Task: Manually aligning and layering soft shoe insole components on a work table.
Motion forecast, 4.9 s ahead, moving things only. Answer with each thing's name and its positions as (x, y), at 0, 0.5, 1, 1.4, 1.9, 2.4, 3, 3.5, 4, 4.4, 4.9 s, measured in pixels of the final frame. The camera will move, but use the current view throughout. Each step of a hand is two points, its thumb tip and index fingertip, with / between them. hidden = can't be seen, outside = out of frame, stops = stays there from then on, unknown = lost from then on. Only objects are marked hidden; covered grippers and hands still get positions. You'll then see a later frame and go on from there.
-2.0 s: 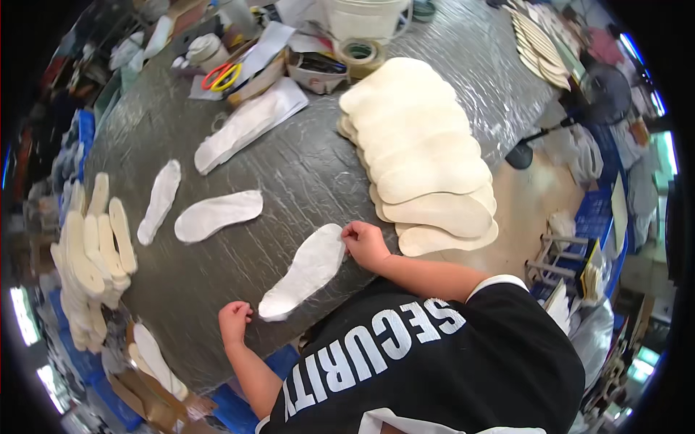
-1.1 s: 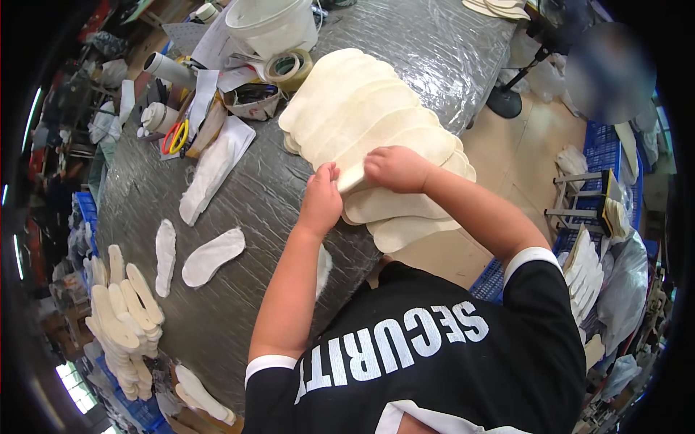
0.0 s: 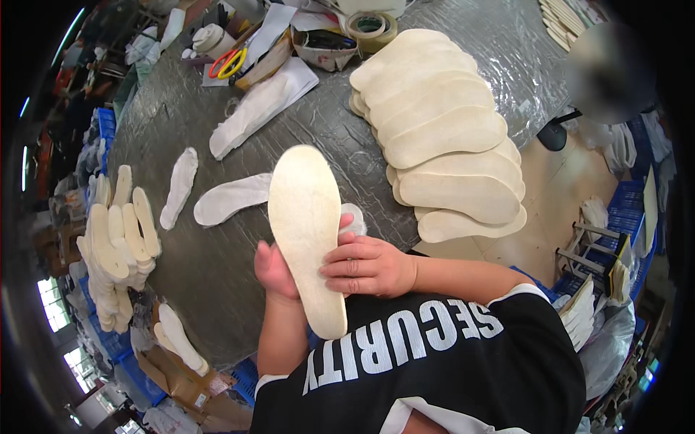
cream felt insole: (308, 237) (282, 257) (320, 258) (322, 256) (323, 255) (324, 256) (325, 255) (328, 257) (334, 262) (342, 262) (330, 259)
white fleece insole liner: (352, 220) (352, 220) hidden hidden hidden hidden hidden (321, 236) (291, 236) (296, 237) (280, 229)
left hand: (249, 238)/(321, 204) (305, 292)/(273, 255) (328, 293)/(304, 262) (329, 288)/(307, 258) (332, 286)/(308, 257) (331, 288)/(310, 256) (333, 287)/(311, 256) (338, 291)/(315, 256) (306, 277)/(300, 274) (307, 270)/(304, 271) (307, 267)/(302, 270)
right hand: (346, 285)/(331, 282) (371, 221)/(363, 209) (365, 222)/(352, 219) stops

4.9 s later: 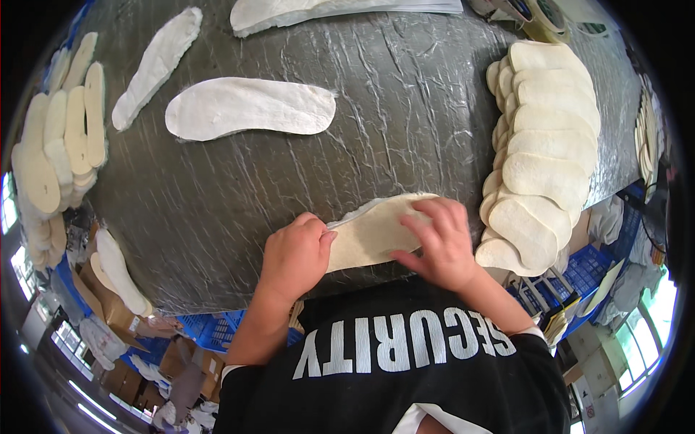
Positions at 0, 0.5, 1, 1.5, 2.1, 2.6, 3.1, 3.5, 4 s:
cream felt insole: (367, 238) (374, 235) (373, 253) (361, 246) (357, 228) (363, 199) (363, 196) (363, 197) (369, 199)
white fleece insole liner: (359, 215) (352, 229) (354, 236) (337, 230) (348, 200) (363, 206) (352, 170) (353, 172) (366, 190)
left hand: (330, 237)/(320, 237) (334, 246)/(326, 240) (312, 238)/(309, 230) (305, 255)/(296, 248) (309, 247)/(304, 235) (311, 203)/(312, 191) (316, 204)/(315, 195) (322, 207)/(320, 197) (331, 202)/(329, 199)
right hand: (403, 243)/(408, 213) (359, 270)/(339, 230) (364, 286)/(351, 256) (356, 278)/(336, 235) (411, 247)/(394, 191) (416, 229)/(409, 175) (397, 239)/(401, 177) (394, 240)/(399, 177) (402, 239)/(404, 180)

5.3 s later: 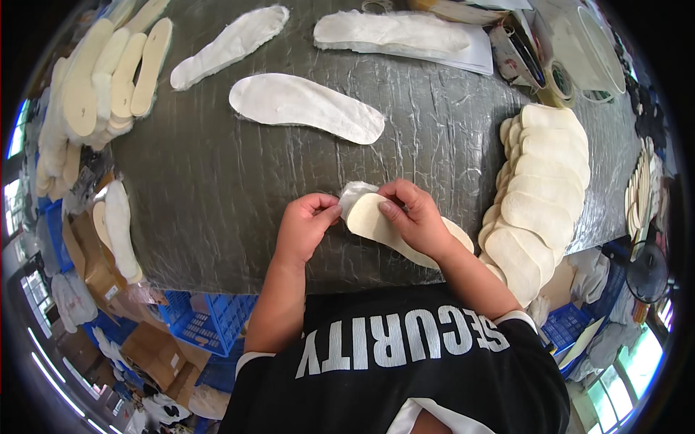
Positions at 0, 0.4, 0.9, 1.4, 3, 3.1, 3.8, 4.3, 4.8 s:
cream felt insole: (408, 232) (408, 229) (410, 228) (411, 229) (379, 247) (379, 247) (364, 251) (388, 222) (406, 261)
white fleece insole liner: (358, 195) (360, 192) (364, 191) (367, 193) (369, 228) (369, 229) (362, 234) (384, 237) (403, 274)
left hand: (337, 207)/(340, 205) (343, 210)/(348, 210) (347, 213)/(352, 214) (356, 219)/(355, 217) (322, 231)/(321, 220) (322, 231)/(320, 220) (294, 221)/(297, 209) (361, 246)/(322, 183) (363, 250)/(367, 226)
right hand: (381, 206)/(379, 199) (383, 204)/(382, 196) (386, 205)/(385, 194) (387, 207)/(390, 196) (372, 250)/(368, 229) (371, 251)/(368, 230) (377, 259)/(372, 238) (385, 209)/(375, 220) (378, 266)/(362, 263)

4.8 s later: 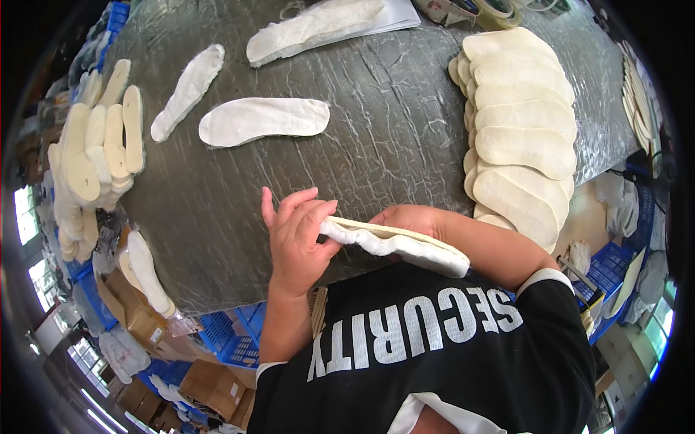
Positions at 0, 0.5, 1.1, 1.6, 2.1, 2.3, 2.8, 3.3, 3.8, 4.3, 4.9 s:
cream felt insole: (391, 232) (395, 243) (387, 248) (377, 252) (376, 257) (378, 255) (377, 258) (377, 263) (376, 269) (359, 226) (362, 221)
white fleece insole liner: (391, 245) (397, 257) (393, 265) (377, 267) (377, 272) (382, 268) (382, 271) (383, 272) (377, 278) (357, 221) (360, 218)
left hand: (342, 232)/(332, 206) (358, 253)/(346, 234) (357, 254)/(350, 254) (356, 260)/(352, 263) (358, 263)/(354, 269) (369, 267)/(359, 264) (366, 267)/(363, 268) (369, 271)/(364, 273) (363, 275)/(360, 270) (335, 227)/(323, 206) (357, 243)/(343, 201)
right hand: (366, 244)/(353, 246) (370, 258)/(365, 265) (368, 264)/(365, 272) (393, 275)/(380, 242) (397, 270)/(389, 253) (396, 265)/(391, 249) (397, 268)/(393, 256) (400, 269)/(389, 258) (398, 269)/(393, 262) (374, 230)/(369, 189) (374, 268)/(356, 209)

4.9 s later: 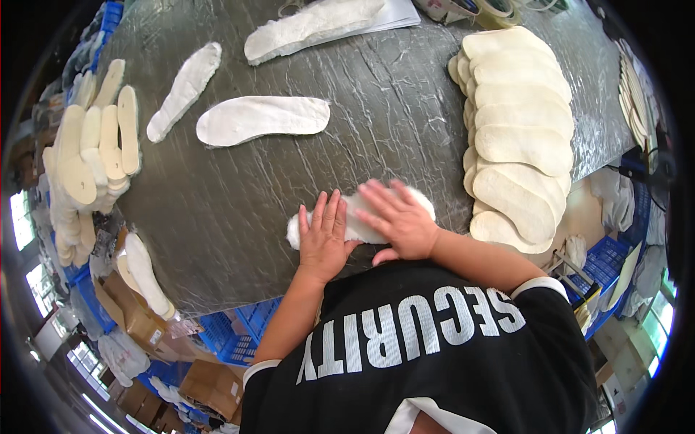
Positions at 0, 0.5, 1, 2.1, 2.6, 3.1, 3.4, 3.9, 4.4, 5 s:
cream felt insole: (361, 220) (300, 219) (147, 280) stops
white fleece insole liner: (358, 217) (298, 216) (147, 277) stops
left hand: (356, 242)/(342, 201) (308, 249)/(269, 229) (219, 273)/(216, 272) unknown
right hand: (375, 267)/(356, 209) (447, 243)/(444, 237) (446, 254)/(449, 251) (457, 249)/(453, 251) (449, 252)/(444, 253) (451, 232)/(446, 236) (442, 227)/(437, 232) (463, 235)/(457, 240) (450, 203)/(446, 212) (432, 218)/(434, 217)

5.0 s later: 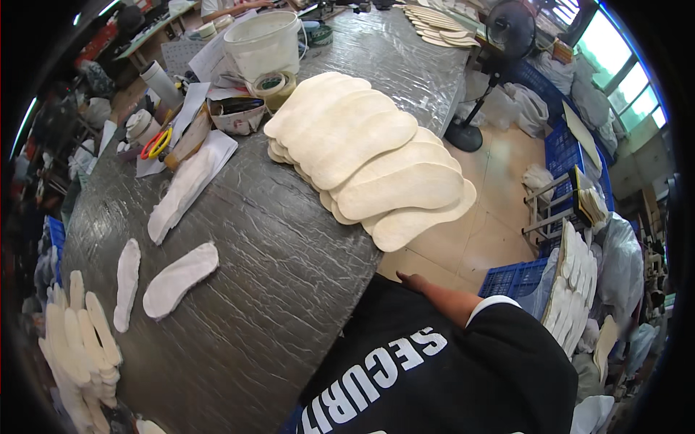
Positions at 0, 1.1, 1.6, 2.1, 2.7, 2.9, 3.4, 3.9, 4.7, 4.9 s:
cream felt insole: (400, 190) (367, 297) (275, 384) (240, 422) (229, 392) (262, 384) (292, 377) (290, 376) (288, 372) (288, 370)
white fleece insole liner: (180, 279) (180, 279) (180, 279) (184, 268) (302, 341) (302, 341) (302, 341) hidden hidden hidden
right hand: (391, 281)/(395, 279) (430, 288)/(437, 292) (246, 354)/(242, 351) (217, 254)/(212, 240) (333, 392)/(319, 385) (331, 311)/(320, 302) (333, 318)/(314, 314) (330, 326)/(312, 317) stops

